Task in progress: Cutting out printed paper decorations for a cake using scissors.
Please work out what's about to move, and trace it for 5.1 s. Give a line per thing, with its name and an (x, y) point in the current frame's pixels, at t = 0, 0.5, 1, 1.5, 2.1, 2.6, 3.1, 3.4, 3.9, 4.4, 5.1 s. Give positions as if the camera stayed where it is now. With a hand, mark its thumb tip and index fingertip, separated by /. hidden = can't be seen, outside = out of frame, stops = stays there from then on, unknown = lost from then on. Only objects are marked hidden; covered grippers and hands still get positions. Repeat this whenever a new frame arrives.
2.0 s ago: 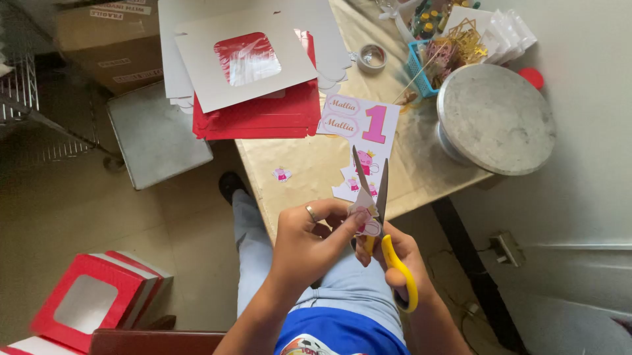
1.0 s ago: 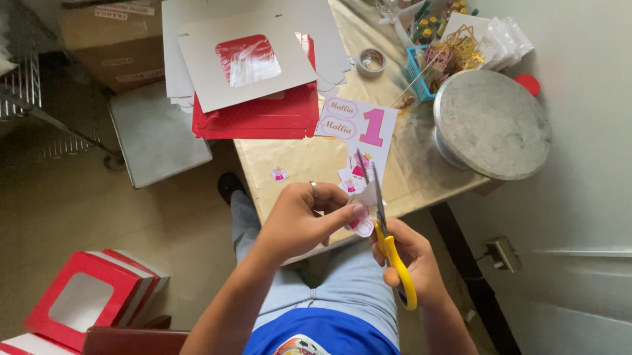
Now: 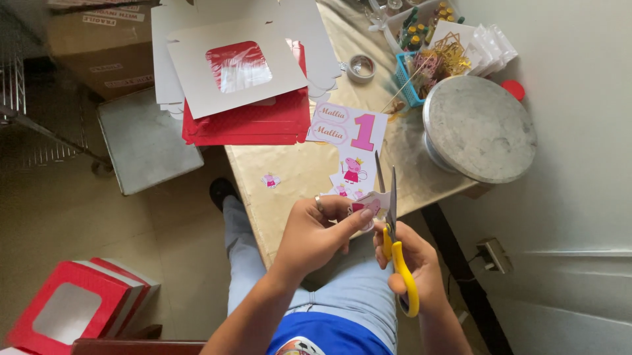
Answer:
yellow-handled scissors: (390, 228) (404, 219) (399, 234) (399, 240) (402, 232) (380, 238) (391, 238) (393, 236) (392, 249) (390, 248) (383, 246)
small Peppa Pig paper cutout: (368, 208) (382, 195) (378, 209) (374, 210) (369, 191) (354, 209) (366, 209) (372, 207) (373, 219) (368, 218) (368, 229)
left hand: (366, 214)/(368, 221) (383, 212)/(385, 196) (380, 215)/(382, 214) (376, 221)/(374, 216) (360, 208)/(361, 201) (336, 222)/(336, 212) (351, 215)/(350, 207) (358, 214)/(357, 209) (355, 226)/(355, 222) (352, 228)/(350, 226) (364, 234)/(365, 228)
right hand: (399, 288)/(377, 225) (411, 280)/(386, 221) (410, 296)/(384, 228) (420, 300)/(384, 238) (424, 290)/(382, 234) (412, 299)/(357, 230) (419, 296)/(376, 238) (420, 294)/(376, 238) (415, 307)/(370, 243) (410, 308)/(367, 242) (405, 304)/(363, 246)

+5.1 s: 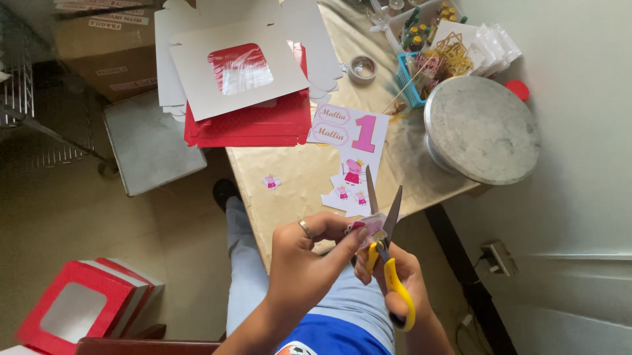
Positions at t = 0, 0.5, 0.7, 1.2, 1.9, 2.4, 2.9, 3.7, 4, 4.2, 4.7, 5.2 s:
small Peppa Pig paper cutout: (366, 229) (370, 233) (369, 233) (363, 242) (356, 241) (351, 237) (350, 238) (356, 240) (364, 240) (362, 243) (362, 247) (357, 254)
left hand: (362, 233)/(363, 228) (364, 241)/(361, 243) (364, 242)/(360, 243) (355, 251)/(351, 250) (350, 245)/(343, 247) (345, 239)/(337, 241) (343, 241)/(336, 241) (350, 228)/(350, 231) (357, 232)/(356, 237) (356, 236)/(354, 242) (354, 242)/(354, 247) (348, 248)/(346, 249)
right hand: (404, 305)/(363, 247) (394, 307)/(358, 238) (394, 310)/(358, 239) (400, 317)/(362, 255) (402, 315)/(371, 257) (400, 307)/(382, 245) (411, 302)/(376, 246) (407, 304)/(362, 251) (397, 303)/(354, 246) (393, 306)/(351, 254) (393, 310)/(356, 255) (400, 321)/(359, 253)

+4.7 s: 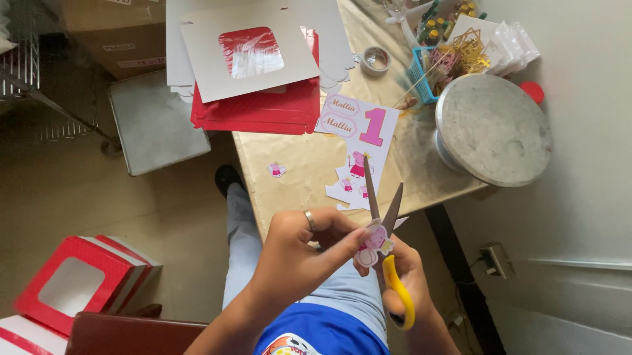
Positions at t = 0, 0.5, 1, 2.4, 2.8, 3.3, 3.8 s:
yellow-handled scissors: (382, 247) (386, 254) (394, 256) (390, 259) (385, 263) stops
small Peppa Pig paper cutout: (372, 242) (367, 249) (371, 252) (348, 254) stops
left hand: (365, 237)/(363, 241) (357, 242)/(355, 242) (361, 244)/(357, 243) (342, 245)/(340, 243) (346, 245)/(344, 244) (347, 245)/(343, 242) (349, 246)/(349, 240)
right hand: (399, 307)/(361, 249) (406, 318)/(364, 248) (416, 323)/(372, 251) (428, 320)/(367, 261) (420, 322)/(367, 265) (417, 323)/(368, 271) (425, 315)/(357, 273)

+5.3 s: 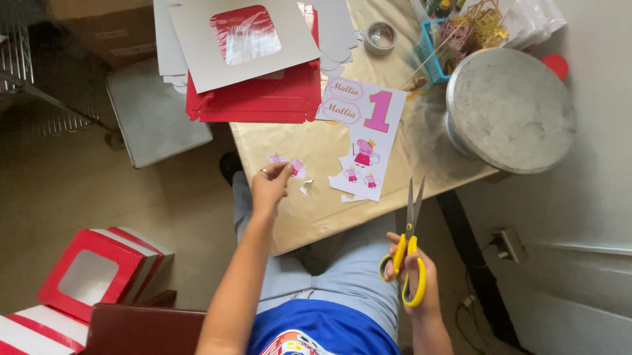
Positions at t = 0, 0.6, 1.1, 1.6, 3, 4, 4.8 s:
yellow-handled scissors: (410, 232) (397, 226) (399, 238) (410, 233) (361, 285) (372, 247) (375, 233)
small Peppa Pig paper cutout: (296, 169) (279, 164) stops
printed Peppa Pig decoration sheet: (365, 132) (365, 132) (365, 132) (370, 145) (350, 159) (319, 203) (310, 223)
left hand: (292, 168)/(293, 166) (271, 168)/(265, 166) (368, 180)/(347, 148) (360, 194)/(343, 162) (362, 209)/(353, 203) (362, 225)/(361, 217) (364, 228)/(359, 224)
right hand: (417, 256)/(392, 237) (399, 239)/(382, 233) (387, 246)/(387, 240) (396, 239)/(397, 232) (350, 320)/(342, 275) (363, 297)/(356, 234) (374, 285)/(356, 229)

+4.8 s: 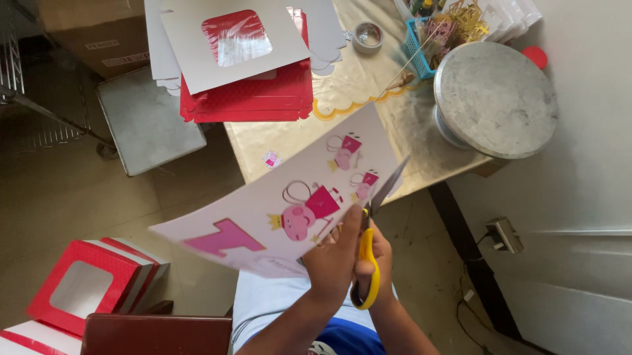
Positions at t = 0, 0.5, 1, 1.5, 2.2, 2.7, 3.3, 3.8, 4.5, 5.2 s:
yellow-handled scissors: (366, 219) (381, 234) (386, 243) (385, 243) (386, 241) (386, 243) (395, 244) (392, 239) (385, 239) (383, 246)
printed Peppa Pig decoration sheet: (301, 209) (307, 219) (317, 247) (318, 250) (301, 246) (311, 248) (311, 245) (307, 235) (310, 244) (317, 261)
left hand: (355, 212)/(350, 210) (349, 234)/(346, 216) (354, 254)/(357, 231) (359, 248)/(367, 233) (346, 245)/(338, 223) (353, 245)/(361, 256) (349, 244)/(348, 220) (346, 240)/(342, 218) (349, 242)/(357, 230) (350, 249)/(340, 228)
right hand: (366, 266)/(348, 218) (377, 295)/(363, 212) (385, 309)/(361, 225) (386, 309)/(361, 227) (400, 305)/(367, 249) (399, 311)/(360, 233) (412, 308)/(375, 239) (416, 300)/(372, 242) (411, 304)/(365, 254) (398, 308)/(357, 242)

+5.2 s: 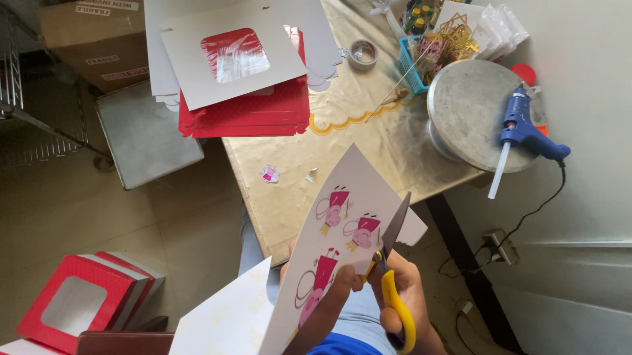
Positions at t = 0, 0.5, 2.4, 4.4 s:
yellow-handled scissors: (381, 260) (385, 262) (394, 262) (386, 249)
right hand: (396, 324)/(355, 256) (406, 324)/(357, 250) (415, 325)/(376, 272) (404, 309)/(359, 248)

